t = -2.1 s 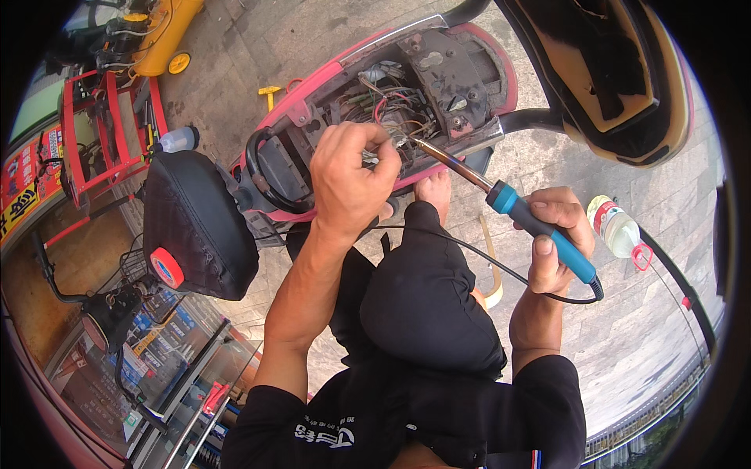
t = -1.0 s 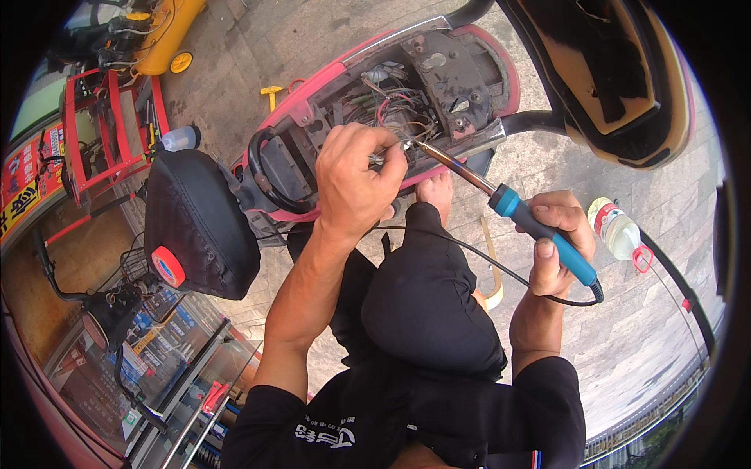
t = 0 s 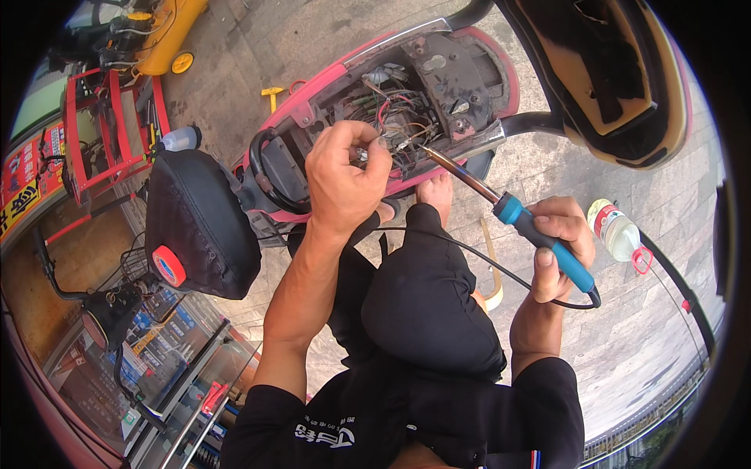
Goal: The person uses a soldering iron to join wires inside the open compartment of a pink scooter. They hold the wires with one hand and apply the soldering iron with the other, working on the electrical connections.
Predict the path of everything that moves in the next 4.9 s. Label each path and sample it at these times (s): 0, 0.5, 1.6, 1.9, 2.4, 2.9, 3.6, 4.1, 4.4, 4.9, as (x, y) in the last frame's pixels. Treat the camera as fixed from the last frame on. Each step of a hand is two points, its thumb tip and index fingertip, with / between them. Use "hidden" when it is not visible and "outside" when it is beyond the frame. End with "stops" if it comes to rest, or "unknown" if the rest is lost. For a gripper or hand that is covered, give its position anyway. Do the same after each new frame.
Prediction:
blue-handled soldering iron: (509, 210) (519, 207) (516, 195) (500, 195) (496, 195) (494, 190) (509, 178) (508, 176) (508, 176) (519, 181)
thin silver solder wire: (385, 136) (349, 125) (380, 123) (377, 121) (374, 125) (367, 123) (383, 123) (375, 121) (362, 119) (363, 120)
left hand: (376, 143)/(370, 139) (346, 136)/(353, 134) (376, 137)/(371, 136) (372, 131)/(370, 134) (368, 133)/(368, 138) (365, 132)/(366, 137) (382, 141)/(377, 122) (374, 132)/(361, 116) (362, 127)/(348, 121) (355, 123)/(343, 118)
right hand: (540, 253)/(540, 221) (552, 257)/(551, 216) (550, 245)/(546, 208) (527, 242)/(531, 206) (523, 240)/(528, 206) (523, 239)/(522, 202) (529, 245)/(545, 197) (526, 242)/(541, 195) (526, 243)/(543, 194) (543, 249)/(549, 202)

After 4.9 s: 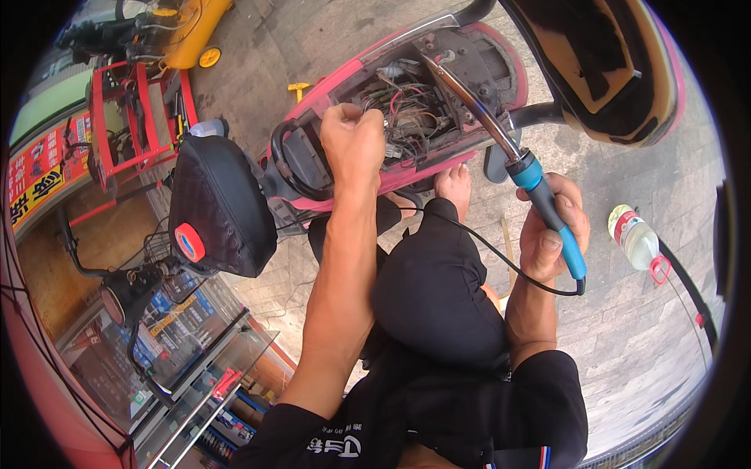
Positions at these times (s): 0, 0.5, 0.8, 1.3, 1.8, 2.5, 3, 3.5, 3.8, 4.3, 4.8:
blue-handled soldering iron: (526, 171) (524, 167) (516, 172) (520, 171) (525, 174) (520, 174) (516, 175) (522, 176) (521, 173) (517, 175) (507, 179)
left hand: (372, 116)/(362, 111) (377, 120)/(364, 112) (383, 126)/(370, 114) (390, 121)/(380, 117) (399, 126)/(394, 116) (386, 120)/(385, 123) (376, 119)/(376, 132) (370, 115)/(365, 121) (381, 120)/(373, 124) (385, 127)/(376, 134) (383, 123)/(387, 134)
right hand: (549, 240)/(556, 194) (549, 236)/(555, 190) (539, 236)/(546, 193) (544, 236)/(549, 193) (547, 240)/(552, 195) (543, 238)/(549, 195) (541, 239)/(544, 196) (546, 240)/(556, 194) (546, 239)/(557, 191) (544, 239)/(550, 192) (533, 238)/(538, 195)

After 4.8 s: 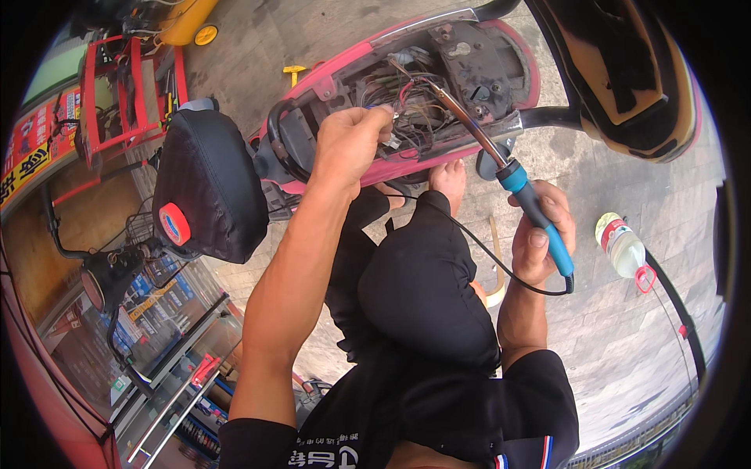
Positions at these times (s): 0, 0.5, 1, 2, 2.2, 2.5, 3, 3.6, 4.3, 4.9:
blue-handled soldering iron: (513, 177) (512, 179) (511, 181) (487, 194) stops
thin silver solder wire: hidden (351, 123) (378, 105) (387, 127) (388, 125) (387, 123) (388, 123) (388, 123) (390, 122) hidden
left hand: (388, 110)/(390, 122) (342, 117)/(353, 114) (375, 108)/(373, 108) (380, 141)/(375, 135) stops
right hand: (535, 239)/(542, 196) (531, 239)/(545, 196) (528, 241)/(544, 197) (509, 239)/(513, 210) stops

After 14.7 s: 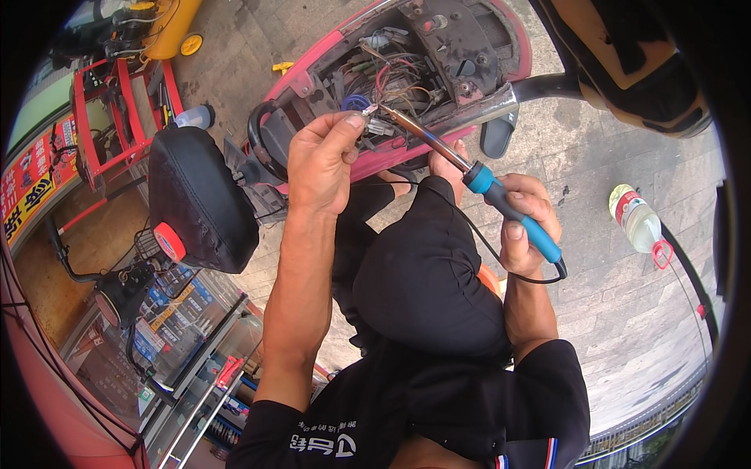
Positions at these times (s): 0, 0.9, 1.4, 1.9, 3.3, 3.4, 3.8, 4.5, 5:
blue-handled soldering iron: hidden (479, 179) (475, 179) (494, 180) (514, 180) (517, 179) (515, 178) (499, 178) (503, 172)
electrical wire with silver terminal: (370, 110) (368, 109) (368, 109) (361, 107) (380, 127) (380, 128) (381, 130) (379, 116) (379, 116)
left hand: (356, 117)/(357, 115) (354, 116)/(354, 115) (355, 116)/(355, 116) (346, 117)/(347, 116) (369, 136)/(381, 140) (375, 136)/(386, 142) (385, 139)/(386, 139) (384, 139)/(384, 136) (378, 136)/(378, 133)

